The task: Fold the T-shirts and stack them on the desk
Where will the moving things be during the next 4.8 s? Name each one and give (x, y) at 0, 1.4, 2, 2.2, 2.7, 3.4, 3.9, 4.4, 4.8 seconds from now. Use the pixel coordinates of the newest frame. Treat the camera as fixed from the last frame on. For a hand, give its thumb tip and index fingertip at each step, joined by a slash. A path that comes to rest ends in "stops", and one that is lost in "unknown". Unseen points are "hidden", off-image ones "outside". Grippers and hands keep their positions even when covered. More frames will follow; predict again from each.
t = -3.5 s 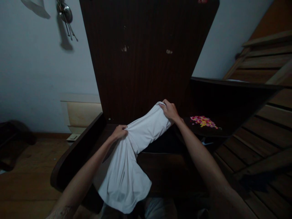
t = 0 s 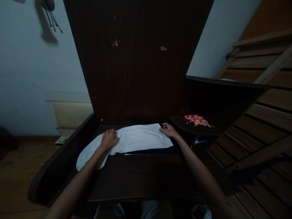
white T-shirt: (130, 139) (132, 140) (132, 128) (137, 120) (141, 130) (140, 132) (140, 121) (136, 136) (135, 136)
left hand: (117, 137)/(116, 134) (104, 139)/(108, 133) (95, 126)/(97, 124) (94, 122)/(97, 117) (100, 137)/(103, 137) (105, 140)/(109, 135) (95, 122)/(97, 119) (89, 146)/(94, 143) (85, 152)/(91, 149)
right hand: (160, 129)/(161, 126) (157, 124)/(157, 126) (164, 110)/(164, 114) (170, 106)/(170, 109) (173, 112)/(174, 116) (173, 116)/(174, 119) (174, 111)/(174, 114) (174, 144)/(172, 143) (166, 144)/(164, 145)

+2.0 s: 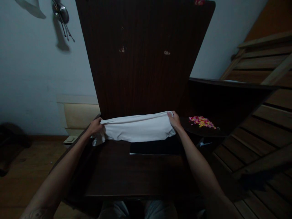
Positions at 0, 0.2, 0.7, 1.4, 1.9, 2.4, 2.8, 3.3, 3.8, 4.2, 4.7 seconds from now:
white T-shirt: (137, 128) (141, 120) (145, 131) (144, 132) (144, 122) (140, 136) stops
left hand: (102, 126)/(104, 124) (101, 122)/(104, 118) (107, 137)/(109, 136) (111, 139)/(115, 135) (102, 122)/(104, 119) (96, 145)/(100, 142) (93, 150)/(98, 148) (103, 147)/(103, 145) (103, 141)/(103, 140) (94, 138)/(95, 132) (96, 145)/(97, 137)
right hand: (168, 112)/(168, 115) (174, 107)/(173, 110) (177, 113)/(178, 117) (177, 117)/(178, 120) (177, 112)/(178, 115) (178, 145)/(176, 144) (170, 145)/(168, 146) (161, 143)/(159, 143) (163, 143)/(161, 144) stops

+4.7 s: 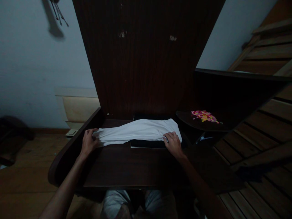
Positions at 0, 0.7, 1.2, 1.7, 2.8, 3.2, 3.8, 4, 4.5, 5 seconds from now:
white T-shirt: (140, 130) (139, 130) (140, 129) (139, 132) (140, 136) (140, 136) (141, 132) stops
left hand: (96, 138)/(98, 130) (106, 147)/(109, 141) (102, 137)/(103, 137) (103, 128)/(101, 130) (109, 133)/(106, 133) (106, 137)/(109, 133) (105, 129)/(106, 127) (108, 132)/(107, 129) (105, 127)/(107, 120) unknown
right hand: (165, 138)/(162, 138) (172, 144)/(166, 138) (173, 134)/(171, 135) (175, 110)/(173, 112) (169, 122)/(171, 124) (171, 117)/(172, 119) (172, 121)/(173, 123) (171, 124)/(174, 127) (171, 122)/(171, 122) (174, 131)/(174, 126)

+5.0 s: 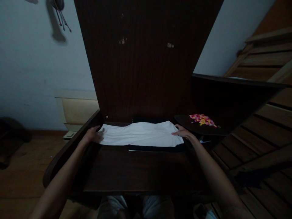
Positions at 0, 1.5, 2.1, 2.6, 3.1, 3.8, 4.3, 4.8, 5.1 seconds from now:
right hand: (172, 134)/(172, 129) (172, 135)/(173, 129) (174, 139)/(177, 126) (176, 139)/(177, 131) (181, 141)/(178, 132) (174, 134)/(176, 131) (156, 125)/(155, 124) (157, 124)/(157, 125) (155, 125)/(154, 124)

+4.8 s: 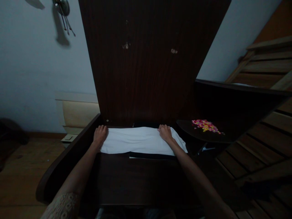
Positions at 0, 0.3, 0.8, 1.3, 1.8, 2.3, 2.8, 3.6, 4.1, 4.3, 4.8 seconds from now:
white T-shirt: (141, 141) (139, 141) (139, 140) (139, 140) (139, 140) (139, 140) (142, 141) (142, 140) (143, 140) (145, 142) (150, 142)
left hand: (106, 130)/(106, 130) (110, 133)/(110, 132) (113, 138)/(110, 133) (122, 138)/(119, 133) (129, 139)/(129, 134) (109, 141)/(107, 135) (109, 138)/(104, 135) (112, 136)/(109, 131) (110, 135)/(102, 128) (110, 135)/(100, 133) (120, 144)/(113, 134)
right hand: (158, 129)/(159, 130) (156, 130)/(155, 129) (151, 141)/(152, 134) (150, 133)/(150, 129) stops

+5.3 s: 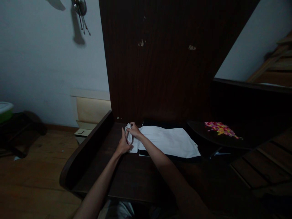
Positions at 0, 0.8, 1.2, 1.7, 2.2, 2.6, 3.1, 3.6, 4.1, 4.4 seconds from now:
left hand: (131, 146)/(121, 128) (128, 145)/(128, 141) (124, 144)/(126, 144) (128, 146)/(129, 144) (127, 144)/(127, 147) (124, 146)/(126, 139) (126, 145)/(126, 140) (126, 147)/(127, 141) (125, 148)/(130, 143) (127, 148)/(129, 141)
right hand: (126, 130)/(128, 124) (133, 126)/(130, 124) (131, 125)/(131, 125) (134, 126)/(131, 124) (132, 127)/(132, 124) (135, 128)/(132, 123) (136, 128)/(133, 123) (134, 129)/(133, 127) (141, 124)/(139, 124) (140, 125)/(140, 124)

